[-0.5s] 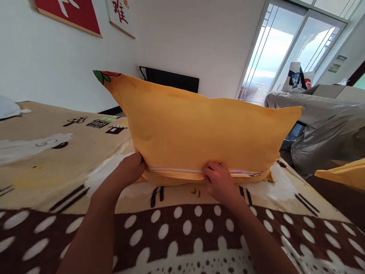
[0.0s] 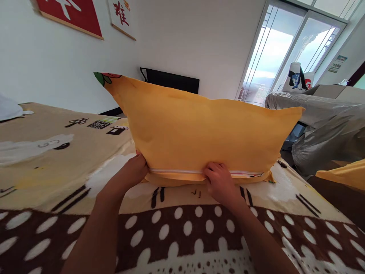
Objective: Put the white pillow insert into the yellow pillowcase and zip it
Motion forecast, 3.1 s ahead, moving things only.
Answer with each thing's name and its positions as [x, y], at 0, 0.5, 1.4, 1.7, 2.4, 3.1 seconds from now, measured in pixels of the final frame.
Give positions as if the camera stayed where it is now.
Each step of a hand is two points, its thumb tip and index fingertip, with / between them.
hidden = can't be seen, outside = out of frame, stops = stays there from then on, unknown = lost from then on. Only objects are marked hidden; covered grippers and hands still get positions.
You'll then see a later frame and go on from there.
pillow in yellow zippered pillowcase: [203, 136] [204, 136] [208, 138] [209, 138] stops
left hand: [145, 162]/[151, 159] [147, 164]/[153, 159] [137, 170]/[141, 172] [134, 173]/[138, 174] [138, 180]/[134, 184] [152, 190]/[146, 195]

